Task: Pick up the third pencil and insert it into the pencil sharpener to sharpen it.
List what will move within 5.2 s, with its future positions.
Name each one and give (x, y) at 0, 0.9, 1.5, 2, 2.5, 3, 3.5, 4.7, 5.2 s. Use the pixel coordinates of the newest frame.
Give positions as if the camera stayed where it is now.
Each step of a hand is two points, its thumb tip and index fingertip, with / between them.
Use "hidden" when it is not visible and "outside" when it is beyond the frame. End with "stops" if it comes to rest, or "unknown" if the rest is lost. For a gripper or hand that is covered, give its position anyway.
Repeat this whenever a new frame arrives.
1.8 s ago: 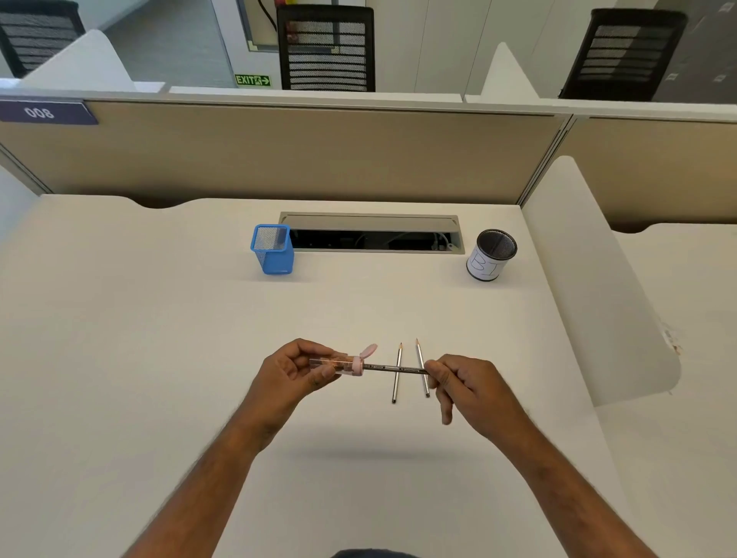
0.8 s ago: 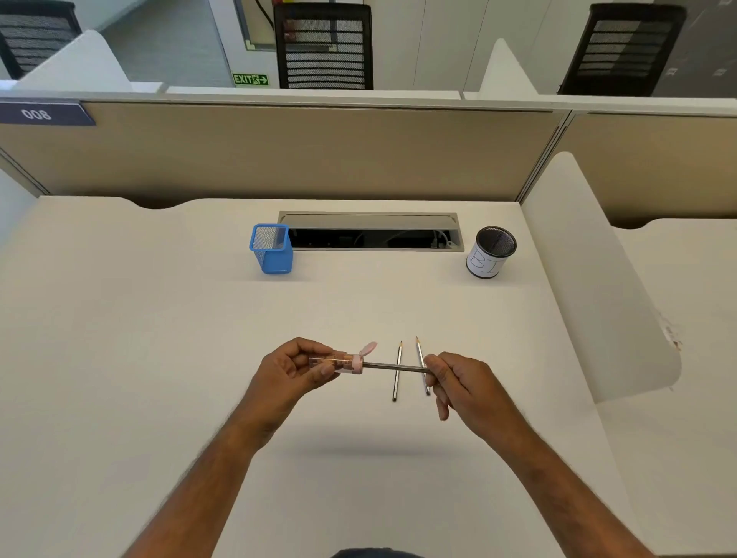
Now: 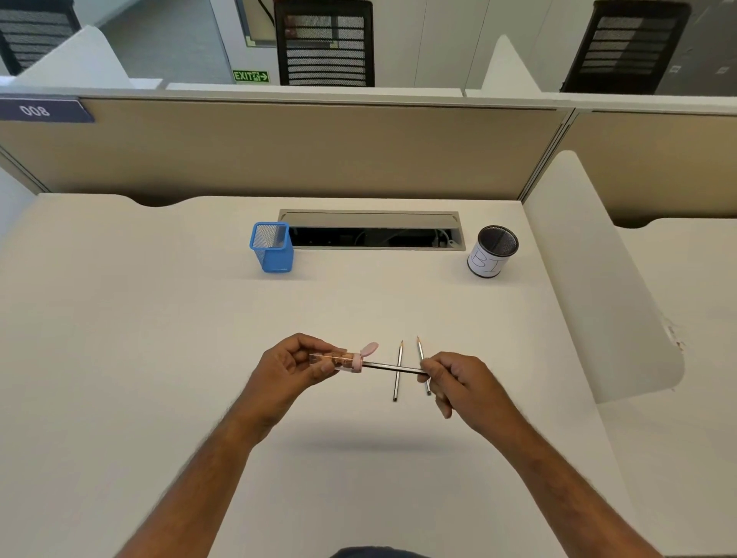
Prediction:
right hand: (428, 360)/(425, 385) (428, 360)/(426, 382) (421, 370)/(420, 366) (422, 361)/(419, 391) (421, 376)/(419, 368) (424, 363)/(412, 374) (422, 371)/(416, 372) (418, 359)/(409, 382) (418, 376)/(411, 373)

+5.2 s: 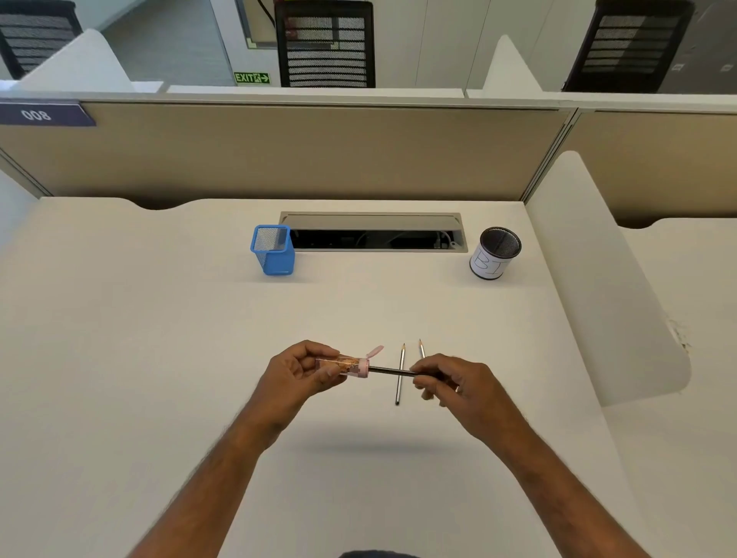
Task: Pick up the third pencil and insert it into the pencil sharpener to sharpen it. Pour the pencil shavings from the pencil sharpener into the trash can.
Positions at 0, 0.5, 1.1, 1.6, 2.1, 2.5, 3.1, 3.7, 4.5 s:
grey striped pencil: (404, 373) (417, 389) (397, 382) (380, 370) (372, 371) (376, 376) stops
clear pencil sharpener tube: (342, 366) (339, 372) (315, 374) (320, 376) (320, 375) (342, 384) (372, 381) (389, 380) (458, 319)
pink pencil sharpener cap: (363, 367) (359, 374) (333, 367) (337, 370) (338, 370) (360, 379) (393, 372) (404, 368) (457, 310)
left hand: (337, 368)/(335, 356) (333, 378)/(331, 365) (314, 383)/(308, 376) (318, 386)/(312, 379) (318, 383)/(313, 378) (339, 388)/(334, 382) (373, 383)/(366, 382) (388, 382)/(380, 384) (448, 316)/(445, 302)
right hand: (420, 380)/(413, 377) (431, 381)/(428, 405) (396, 392)/(405, 404) (382, 375)/(390, 376) (370, 375)/(385, 378) (363, 401)/(371, 342) (395, 381)/(401, 357) (410, 378)/(409, 365) (458, 324)/(457, 314)

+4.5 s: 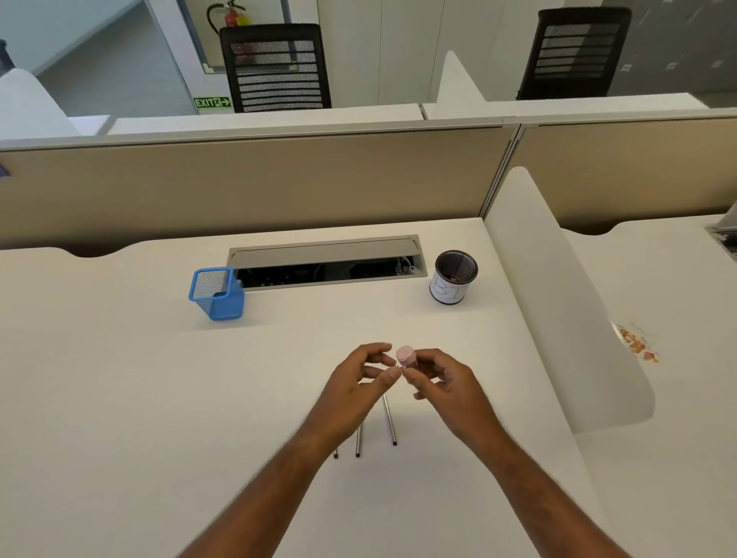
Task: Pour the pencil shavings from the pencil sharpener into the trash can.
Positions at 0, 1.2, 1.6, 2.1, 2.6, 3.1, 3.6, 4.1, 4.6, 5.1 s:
clear pencil sharpener tube: (407, 365) (476, 253) (477, 254) (477, 265) (473, 259) stops
pink pencil sharpener cap: (405, 354) (459, 246) (457, 245) (449, 250) (448, 254) (452, 248) (446, 251) (459, 263) (455, 262) (442, 254)
left hand: (395, 363)/(392, 346) (463, 243)/(467, 252) (458, 242)/(459, 245) (453, 248)/(452, 248) (451, 255)/(448, 247) (456, 249)/(456, 245) (450, 253)/(452, 250) (461, 263)/(462, 255) (461, 263)/(461, 256) (446, 256)/(445, 250)
right hand: (407, 370)/(405, 359) (469, 256)/(464, 250) (474, 256)/(471, 249) (475, 272)/(473, 262) (472, 268)/(474, 252) (470, 258)/(471, 245) (477, 253)/(487, 245) (473, 260)/(480, 248) (472, 264)/(482, 256) (473, 257)/(484, 247)

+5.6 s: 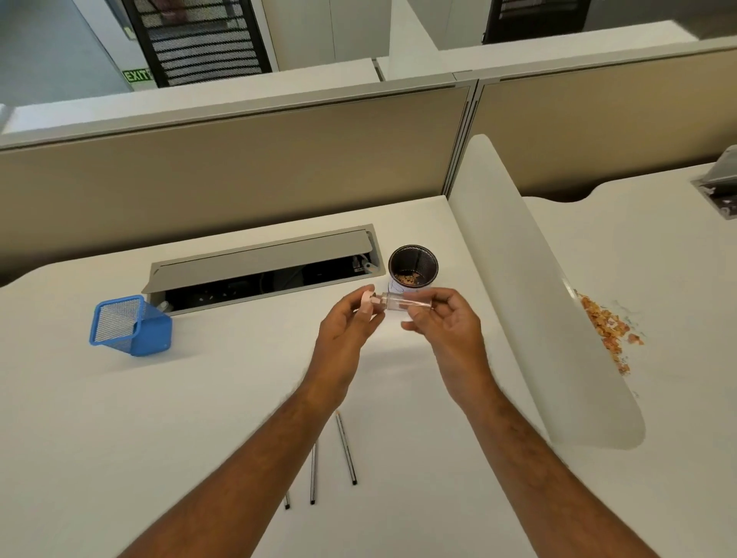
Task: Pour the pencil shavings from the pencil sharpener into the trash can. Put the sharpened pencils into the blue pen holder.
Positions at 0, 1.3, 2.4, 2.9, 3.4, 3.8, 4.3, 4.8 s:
grey striped pencil: (287, 499) (287, 499) (277, 472) (266, 467) (193, 474) (50, 397) (50, 331) (80, 329)
clear pencil sharpener tube: (408, 303) (298, 535) (381, 455) (382, 456) (378, 457) (365, 454) stops
pink pencil sharpener cap: (367, 301) (294, 476) (379, 420) stops
left hand: (369, 299)/(372, 286) (289, 488)/(306, 472) (272, 464)/(264, 474) (262, 474)/(261, 481) (207, 461)/(205, 451) (89, 376)/(85, 371) (84, 308)/(82, 306) (115, 320)/(105, 314)
right hand: (413, 309)/(418, 297) (328, 501)/(325, 483) (386, 446)/(399, 453) (386, 450)/(399, 445) (387, 458)/(400, 446) (363, 458)/(369, 452) (348, 455)/(361, 459) (353, 452)/(366, 457)

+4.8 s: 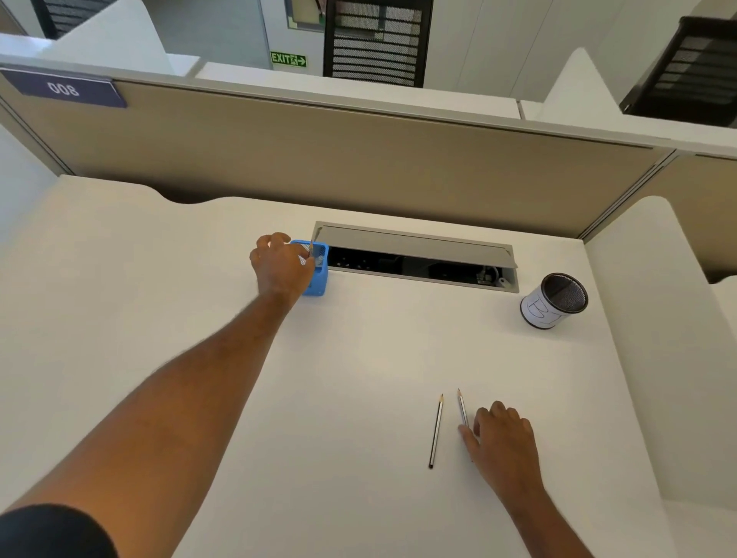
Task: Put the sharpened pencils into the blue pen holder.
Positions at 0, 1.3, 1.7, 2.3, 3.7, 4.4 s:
grey striped pencil: (436, 431) (436, 431) (436, 431) (436, 431) (436, 433) (385, 315)
grey striped pencil: (465, 421) (406, 324) (339, 245) (310, 250) (319, 261) (319, 261)
left hand: (306, 257)/(296, 251) (340, 391)/(327, 358) stops
right hand: (466, 438)/(484, 445) (403, 335)/(407, 318) (345, 241)/(343, 244) (305, 259)/(312, 260) (435, 405)/(449, 421) (393, 303)/(393, 296)

